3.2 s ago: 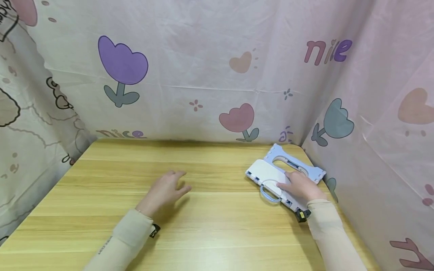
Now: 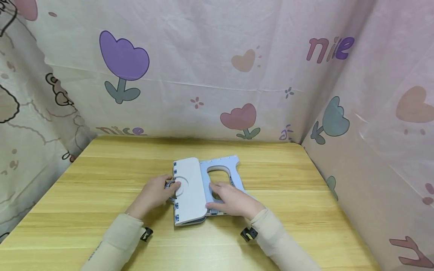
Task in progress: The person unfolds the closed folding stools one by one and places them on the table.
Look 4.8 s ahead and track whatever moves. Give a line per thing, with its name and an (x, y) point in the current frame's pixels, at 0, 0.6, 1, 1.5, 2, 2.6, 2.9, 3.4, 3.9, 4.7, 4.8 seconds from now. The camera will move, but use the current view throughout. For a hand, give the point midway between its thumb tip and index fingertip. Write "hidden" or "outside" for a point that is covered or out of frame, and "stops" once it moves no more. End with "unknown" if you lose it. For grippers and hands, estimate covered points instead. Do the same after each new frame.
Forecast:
blue and white folding stool: (205, 189) (205, 189) (205, 189) (203, 187) (200, 184) (199, 179) (199, 177) (200, 174) (203, 170) (208, 167) (208, 167)
left hand: (170, 183) (168, 191) (168, 190) (167, 184) (165, 175) (165, 162) (168, 156) (171, 150) (176, 149) (190, 150) (192, 150)
right hand: (203, 195) (213, 209) (213, 209) (210, 208) (206, 207) (203, 207) (202, 205) (201, 202) (202, 197) (202, 192) (202, 193)

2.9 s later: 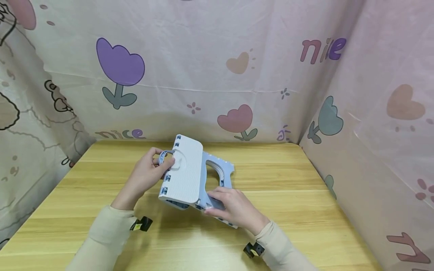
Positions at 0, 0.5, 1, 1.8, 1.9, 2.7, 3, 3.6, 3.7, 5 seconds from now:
blue and white folding stool: (197, 178) (198, 175) (201, 171) (205, 168) (205, 168) (207, 167) stops
left hand: (166, 158) (168, 152) (173, 151) (187, 151) (189, 152) (198, 156) (199, 174) (201, 194) stops
right hand: (200, 206) (199, 203) (200, 198) (200, 193) (200, 194) (200, 196) (201, 199) (200, 202) (200, 202) (209, 201)

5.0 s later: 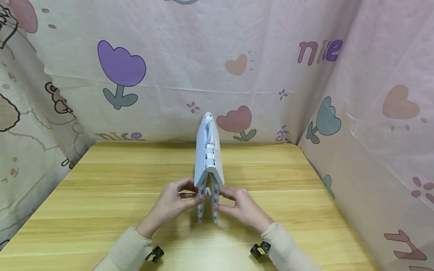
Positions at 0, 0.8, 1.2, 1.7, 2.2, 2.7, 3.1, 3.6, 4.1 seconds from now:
left hand: (198, 196) (190, 196) (187, 196) (185, 196) (180, 187) (176, 146) (187, 138) (199, 138) (203, 143)
right hand: (208, 201) (216, 200) (220, 199) (223, 199) (227, 192) (235, 151) (226, 142) (216, 142) (214, 144)

